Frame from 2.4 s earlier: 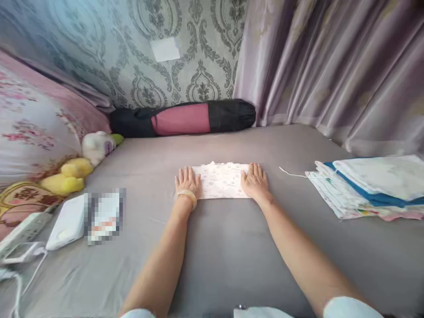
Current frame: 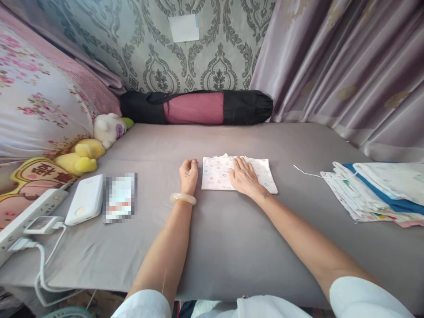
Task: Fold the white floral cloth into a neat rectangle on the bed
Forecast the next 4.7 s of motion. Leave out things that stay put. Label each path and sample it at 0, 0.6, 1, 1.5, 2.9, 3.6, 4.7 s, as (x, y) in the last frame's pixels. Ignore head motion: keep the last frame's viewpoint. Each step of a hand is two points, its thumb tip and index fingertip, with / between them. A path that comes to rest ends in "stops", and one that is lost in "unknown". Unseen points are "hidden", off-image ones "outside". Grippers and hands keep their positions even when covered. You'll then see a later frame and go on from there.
left hand: (195, 161)/(197, 162) (195, 161)/(197, 162) (195, 161)/(197, 162) (194, 161)/(196, 162) (213, 170)/(218, 165) (220, 174)/(219, 166) (222, 176)/(220, 166)
right hand: (231, 169)/(234, 160) (219, 168)/(224, 158) (216, 167)/(221, 157) (208, 169)/(212, 159) (216, 169)/(218, 160) (229, 170)/(231, 160) (252, 168)/(257, 159)

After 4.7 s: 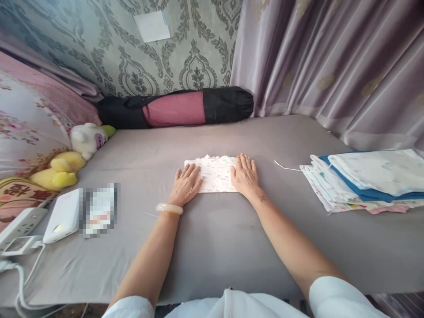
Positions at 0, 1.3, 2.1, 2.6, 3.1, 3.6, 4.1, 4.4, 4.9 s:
white floral cloth: (218, 174) (221, 175) (219, 172) (220, 140) (217, 166) (217, 174) stops
left hand: (202, 178)/(201, 168) (198, 163)/(198, 161) (195, 160)/(196, 162) (185, 138)/(190, 136) (185, 173)/(195, 170) (184, 187)/(197, 185) (203, 172)/(202, 172) (210, 169)/(209, 158) (212, 168)/(212, 161)
right hand: (233, 168)/(238, 158) (241, 161)/(240, 160) (247, 157)/(243, 157) (255, 138)/(250, 136) (253, 170)/(245, 169) (253, 184)/(240, 181) (233, 171)/(232, 174) (217, 169)/(214, 159) (216, 170)/(214, 160)

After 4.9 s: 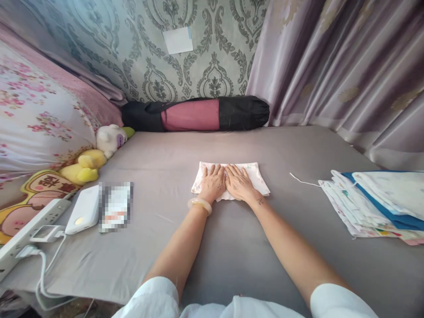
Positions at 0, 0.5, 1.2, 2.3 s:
left hand: (224, 175)/(224, 168) (224, 174)/(225, 167) (221, 173)/(217, 166) (213, 170)/(207, 164)
right hand: (228, 178)/(226, 168) (227, 176)/(226, 167) (232, 176)/(232, 166) (240, 173)/(244, 164)

